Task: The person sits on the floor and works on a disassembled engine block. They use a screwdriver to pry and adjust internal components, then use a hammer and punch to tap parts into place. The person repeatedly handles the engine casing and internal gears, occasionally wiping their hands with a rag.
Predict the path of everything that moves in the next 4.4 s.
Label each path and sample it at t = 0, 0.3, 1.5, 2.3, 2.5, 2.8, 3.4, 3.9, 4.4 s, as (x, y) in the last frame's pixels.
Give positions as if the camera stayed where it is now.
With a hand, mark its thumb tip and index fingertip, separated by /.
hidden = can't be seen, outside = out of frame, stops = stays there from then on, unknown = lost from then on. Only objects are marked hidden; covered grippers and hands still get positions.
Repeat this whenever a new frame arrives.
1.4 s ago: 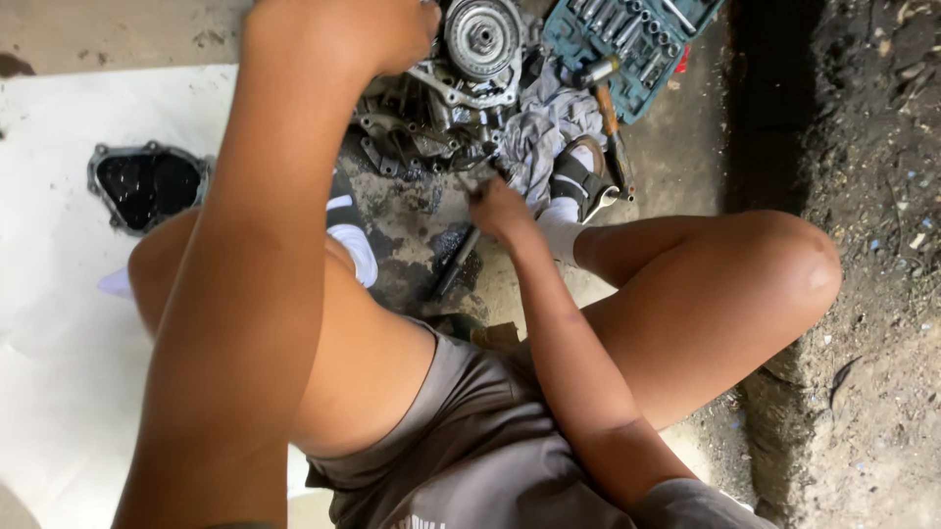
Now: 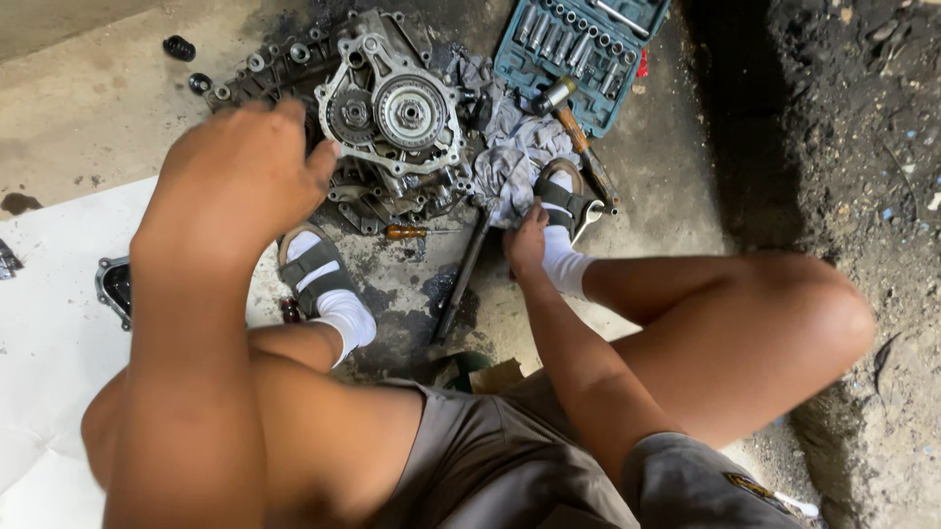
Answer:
small grey stained rag: (512, 203) (520, 205) (563, 177) (529, 209) (525, 175) (511, 163) (598, 214) (541, 144) (533, 123)
left hand: (330, 147)/(286, 132) (312, 152)/(271, 142) (511, 196)/(507, 204) (485, 152)/(532, 146) (482, 147)/(548, 130) (530, 169)/(561, 147) (613, 229)/(612, 189) (577, 145)/(577, 120) (567, 123)/(569, 118)
right hand: (510, 215)/(541, 174) (523, 205)/(527, 201) (579, 119)/(580, 141) outside (840, 17)/outside (780, 41)/outside outside outside (726, 2)/outside

